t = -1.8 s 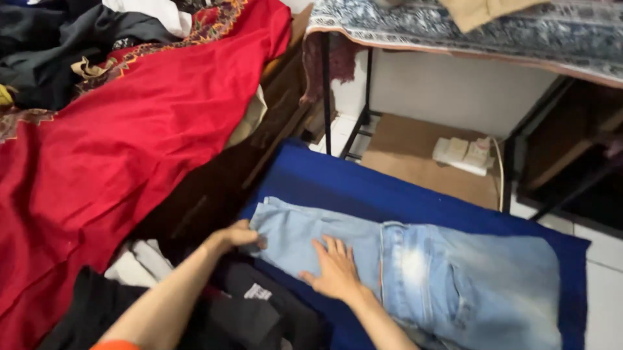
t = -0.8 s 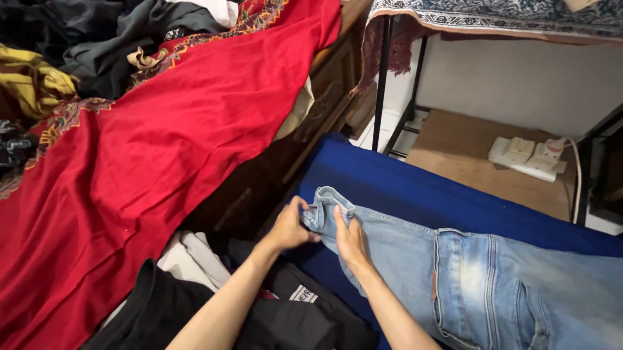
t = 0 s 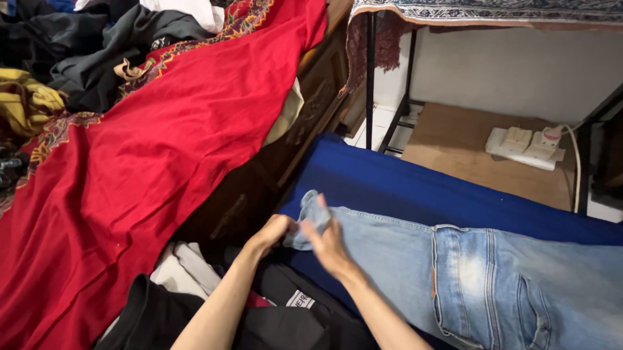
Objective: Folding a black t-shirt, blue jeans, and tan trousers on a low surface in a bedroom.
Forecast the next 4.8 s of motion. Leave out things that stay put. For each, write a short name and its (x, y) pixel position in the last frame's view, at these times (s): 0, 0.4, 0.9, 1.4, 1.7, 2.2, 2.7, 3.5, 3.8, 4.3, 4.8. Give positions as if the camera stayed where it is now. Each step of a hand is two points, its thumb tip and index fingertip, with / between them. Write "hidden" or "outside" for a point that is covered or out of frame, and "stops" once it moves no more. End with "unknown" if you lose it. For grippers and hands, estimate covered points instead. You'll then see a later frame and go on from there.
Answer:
light blue jeans: (462, 282) (458, 280) (474, 290) (465, 290) (458, 290) (448, 289) (461, 298) (462, 282) (464, 293) (484, 303) (584, 332)
left hand: (291, 227)/(295, 232) (302, 216)/(298, 219) (315, 230)/(313, 233) (325, 228)/(330, 220) (302, 212)/(297, 210) (296, 234)/(298, 232) (338, 256)/(326, 226) (326, 216)/(313, 194) (319, 243)/(307, 206) (367, 234)/(363, 212) (571, 301)/(530, 269)
right hand: (314, 217)/(323, 195) (316, 242)/(322, 216) (384, 298)/(418, 238) (479, 311)/(471, 285) (512, 301)/(508, 278) (486, 302)/(480, 284) (489, 305)/(485, 288) (485, 297)/(482, 282) (475, 305)/(475, 289) (598, 319)/(582, 301) outside

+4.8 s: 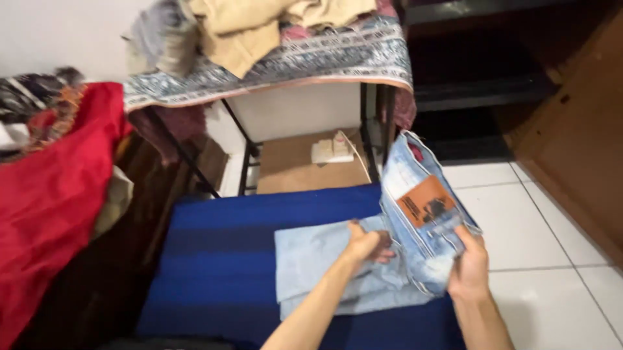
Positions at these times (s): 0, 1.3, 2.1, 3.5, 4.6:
light blue jeans: (389, 248) (385, 252) (355, 255) (361, 262) (343, 264)
left hand: (381, 231)/(360, 222) (411, 285)/(411, 257) (300, 262)/(286, 258) (396, 204)/(382, 191) (373, 255)/(349, 231)
right hand: (457, 224)/(446, 211) (448, 219)/(437, 207) (300, 314)/(292, 278) (430, 315)/(447, 285) (407, 279)/(412, 254)

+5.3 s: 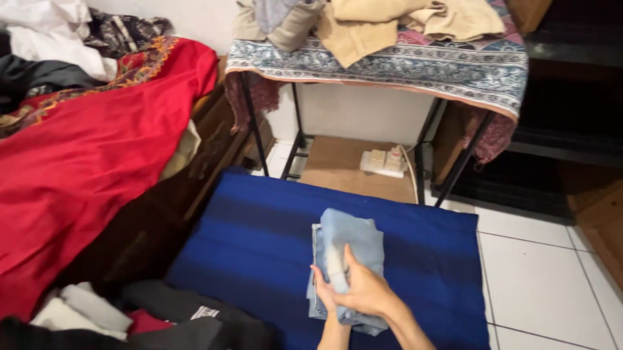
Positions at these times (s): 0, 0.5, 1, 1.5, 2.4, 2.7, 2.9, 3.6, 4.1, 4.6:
light blue jeans: (349, 262) (348, 272) (347, 277) (345, 270) (348, 244) (305, 231) (214, 240) outside outside outside
left hand: (312, 265)/(344, 251) (337, 244)/(331, 246) (360, 233)/(357, 237) (341, 257)/(336, 232) (334, 250)/(324, 246) (284, 262)/(283, 238) (171, 275)/(182, 249) outside outside outside/(146, 327)
right hand: (336, 298)/(350, 242) (340, 318)/(345, 279) (364, 331)/(347, 314) (347, 263)/(346, 235) (371, 245)/(362, 247) (335, 228)/(320, 222) (251, 229)/(239, 220) outside outside outside

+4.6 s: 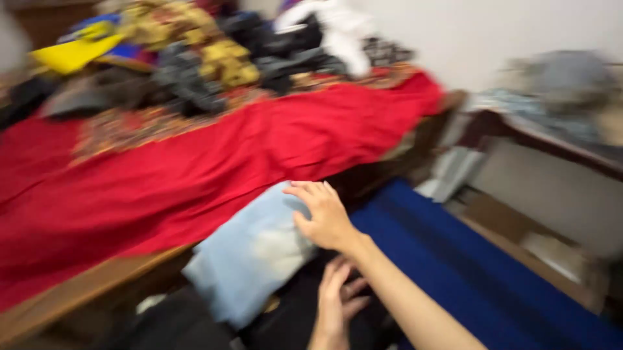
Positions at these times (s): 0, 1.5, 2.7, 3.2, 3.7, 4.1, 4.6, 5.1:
left hand: (351, 270)/(350, 259) outside outside outside outside outside outside outside
right hand: (303, 218)/(291, 194) outside outside unknown

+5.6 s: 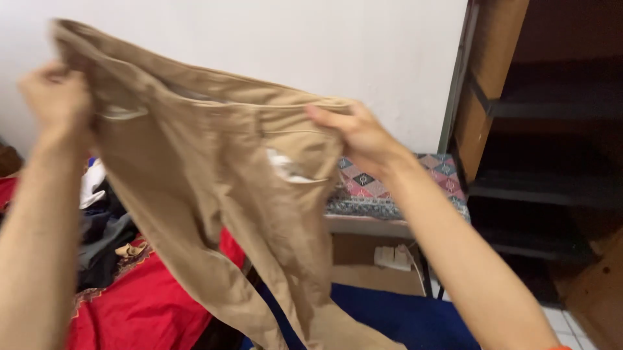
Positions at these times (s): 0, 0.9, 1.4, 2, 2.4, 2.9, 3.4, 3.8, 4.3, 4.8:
tan trousers: (229, 190) (393, 268) (367, 296) (283, 257) outside outside outside stops
left hand: (71, 70)/(80, 76) (401, 188)/(392, 193) (362, 217)/(362, 221) (265, 151)/(273, 149) (452, 310)/(449, 300) outside/(294, 344) (234, 345)/(236, 339) outside/(224, 344) (232, 348)/outside (224, 340)/(227, 346)
right hand: (307, 109)/(294, 113) (475, 304)/(466, 289) outside/(392, 334) (310, 327)/(315, 308) outside outside outside outside outside outside

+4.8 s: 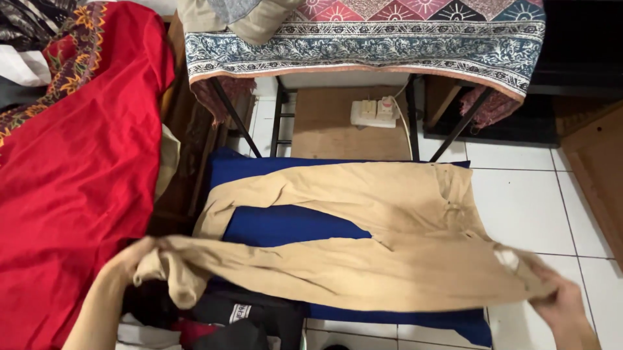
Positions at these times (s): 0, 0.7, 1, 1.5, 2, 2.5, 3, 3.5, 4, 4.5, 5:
tan trousers: (365, 248) (349, 207) (355, 202) (348, 207) (347, 213) (354, 214) (364, 208) (387, 145) outside outside outside
left hand: (171, 241)/(176, 246) (311, 222)/(300, 195) (300, 214)/(306, 209) (304, 185)/(296, 169) (319, 180)/(324, 177) (327, 201)/(322, 191) (315, 218)/(325, 206) (279, 167)/(280, 163) (308, 143)/(305, 135) (329, 120)/(329, 120) (272, 67)/(262, 82)
right hand: (542, 271)/(530, 262) (487, 196)/(513, 194) (500, 205)/(495, 199) (461, 187)/(470, 185) (482, 210)/(480, 203) (464, 187)/(469, 179) (516, 169)/(515, 159) (597, 70)/(609, 28) unknown

